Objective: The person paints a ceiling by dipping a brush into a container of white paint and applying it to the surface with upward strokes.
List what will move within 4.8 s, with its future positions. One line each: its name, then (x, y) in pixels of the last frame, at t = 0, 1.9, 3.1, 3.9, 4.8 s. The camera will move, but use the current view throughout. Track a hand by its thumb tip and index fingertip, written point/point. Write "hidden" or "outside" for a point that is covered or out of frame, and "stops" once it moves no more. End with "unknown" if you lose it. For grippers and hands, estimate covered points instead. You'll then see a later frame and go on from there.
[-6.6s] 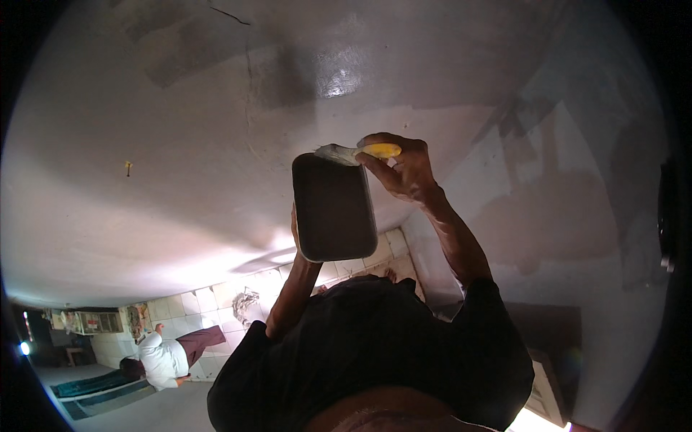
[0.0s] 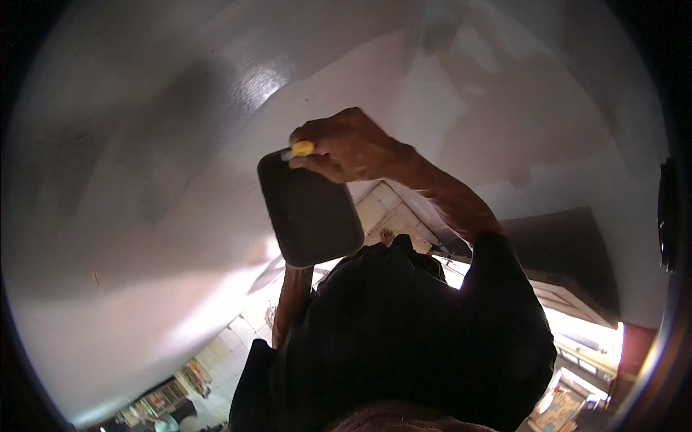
rectangular plastic paint container: hidden (287, 209) (267, 213) (272, 213) (273, 207)
yellow-handled paintbrush: (296, 151) (340, 123) (414, 58) (393, 62) (412, 48)
right hand: (295, 167)/(299, 150) (366, 110)/(359, 109) (420, 65)/(418, 62) (397, 74)/(395, 69) (408, 56)/(408, 54)

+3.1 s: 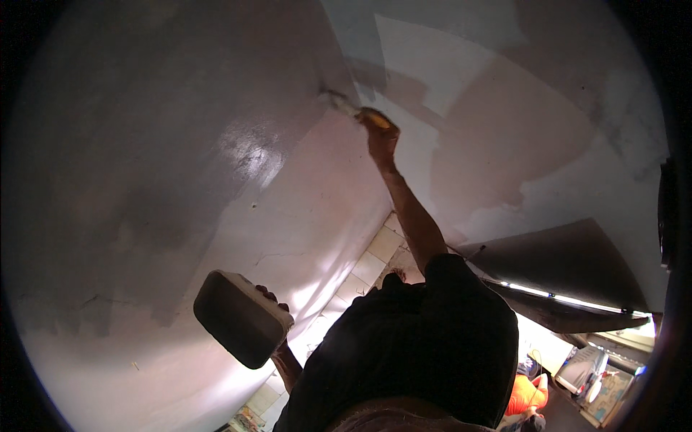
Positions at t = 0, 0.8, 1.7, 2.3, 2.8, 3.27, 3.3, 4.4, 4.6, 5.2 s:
rectangular plastic paint container: (242, 319) (243, 321) (244, 316) (241, 320) (247, 328) (268, 300) (270, 299) (259, 296) (250, 295) (264, 296)
yellow-handled paintbrush: (355, 111) (330, 128) (346, 103) (359, 107) (319, 123) (259, 209) (253, 219) (194, 283) (205, 296) (202, 283)
left hand: (236, 320)/(251, 289) (237, 320)/(249, 291) (239, 319)/(253, 288) (234, 318)/(250, 289) (241, 312)/(252, 296) (251, 319)/(256, 299) (251, 318)/(256, 297) (237, 312)/(242, 291) (229, 311)/(232, 289) (241, 312)/(246, 292)
right hand: (363, 118)/(360, 115) (338, 141)/(335, 136) (344, 116)/(344, 113) (364, 113)/(364, 109) (326, 130)/(330, 123) (273, 198)/(269, 189) (264, 205)/(260, 195) (199, 287)/(192, 277) (201, 296)/(202, 285) (207, 285)/(197, 274)

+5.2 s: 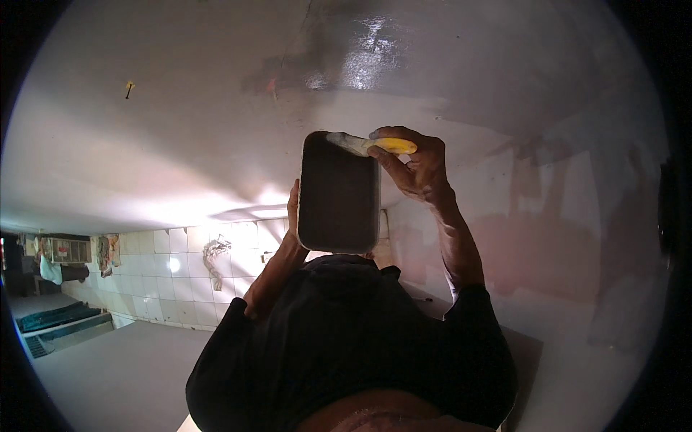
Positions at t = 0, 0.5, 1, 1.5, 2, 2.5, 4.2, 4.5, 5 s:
rectangular plastic paint container: (338, 193) (327, 188) (333, 188) (368, 163) (352, 159) (349, 154) (225, 150) (226, 148) (220, 149)
yellow-handled paintbrush: (370, 145) (360, 172) (377, 144) (410, 130) (406, 107) (387, 129) (405, 109) (389, 110) (412, 102)
left hand: (297, 181)/(328, 174) (291, 182)/(322, 177) (299, 176)/(330, 170) (329, 151)/(359, 149) (308, 146)/(342, 139) (310, 142)/(342, 135) (221, 142)/(256, 131) (230, 137)/(264, 129) (225, 132)/(257, 126)
right hand: (373, 151)/(378, 135) (361, 173)/(366, 163) (377, 152)/(384, 138) (418, 133)/(420, 128) (410, 113)/(417, 98) (392, 137)/(399, 122) (401, 123)/(408, 118) (385, 124)/(398, 117) (404, 115)/(414, 109)

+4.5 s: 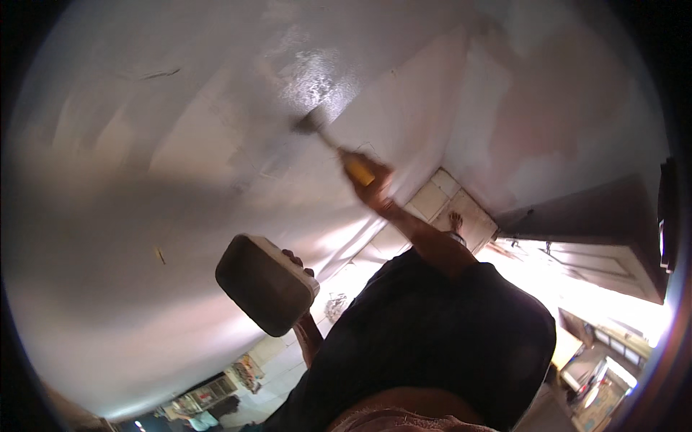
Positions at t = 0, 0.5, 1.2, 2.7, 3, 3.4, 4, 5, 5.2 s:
rectangular plastic paint container: (266, 284) (263, 289) (266, 285) (368, 199) (371, 197) (367, 182) (392, 197) (407, 191) (409, 188)
yellow-handled paintbrush: (338, 151) (345, 130) (312, 175) (339, 152) (312, 135) (327, 97) (418, 86) (461, 58) (504, 52)
left hand: (261, 275)/(277, 248) (255, 276)/(270, 252) (265, 265)/(280, 244) (316, 221)/(339, 183) (313, 217)/(343, 180) (304, 207)/(338, 172) (330, 208)/(363, 171) (351, 202)/(386, 165) (356, 197)/(391, 162)
right hand: (348, 164)/(349, 150) (350, 147)/(352, 134) (322, 181)/(321, 168) (329, 156)/(337, 137) (309, 141)/(315, 115) (330, 114)/(329, 82) (423, 84)/(424, 62) (470, 68)/(466, 42) (508, 74)/(512, 34)

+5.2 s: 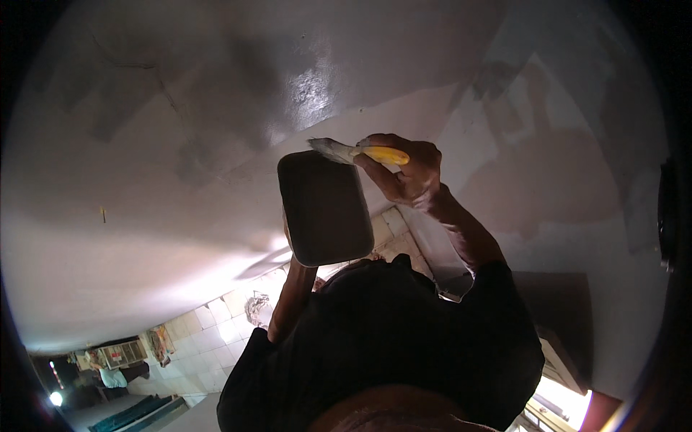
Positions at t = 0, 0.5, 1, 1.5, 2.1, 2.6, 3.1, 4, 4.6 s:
yellow-handled paintbrush: (358, 152) (391, 158) (464, 117) (381, 141) (443, 112) (397, 128) (334, 151) (341, 156) (465, 117)
right hand: (357, 161)/(366, 144) (421, 152)/(418, 149) (467, 121)/(466, 119) (392, 147)/(391, 141) (437, 120)/(441, 118) (404, 139)/(404, 134) (340, 162)/(343, 152) (348, 164)/(349, 154) (476, 124)/(475, 121)

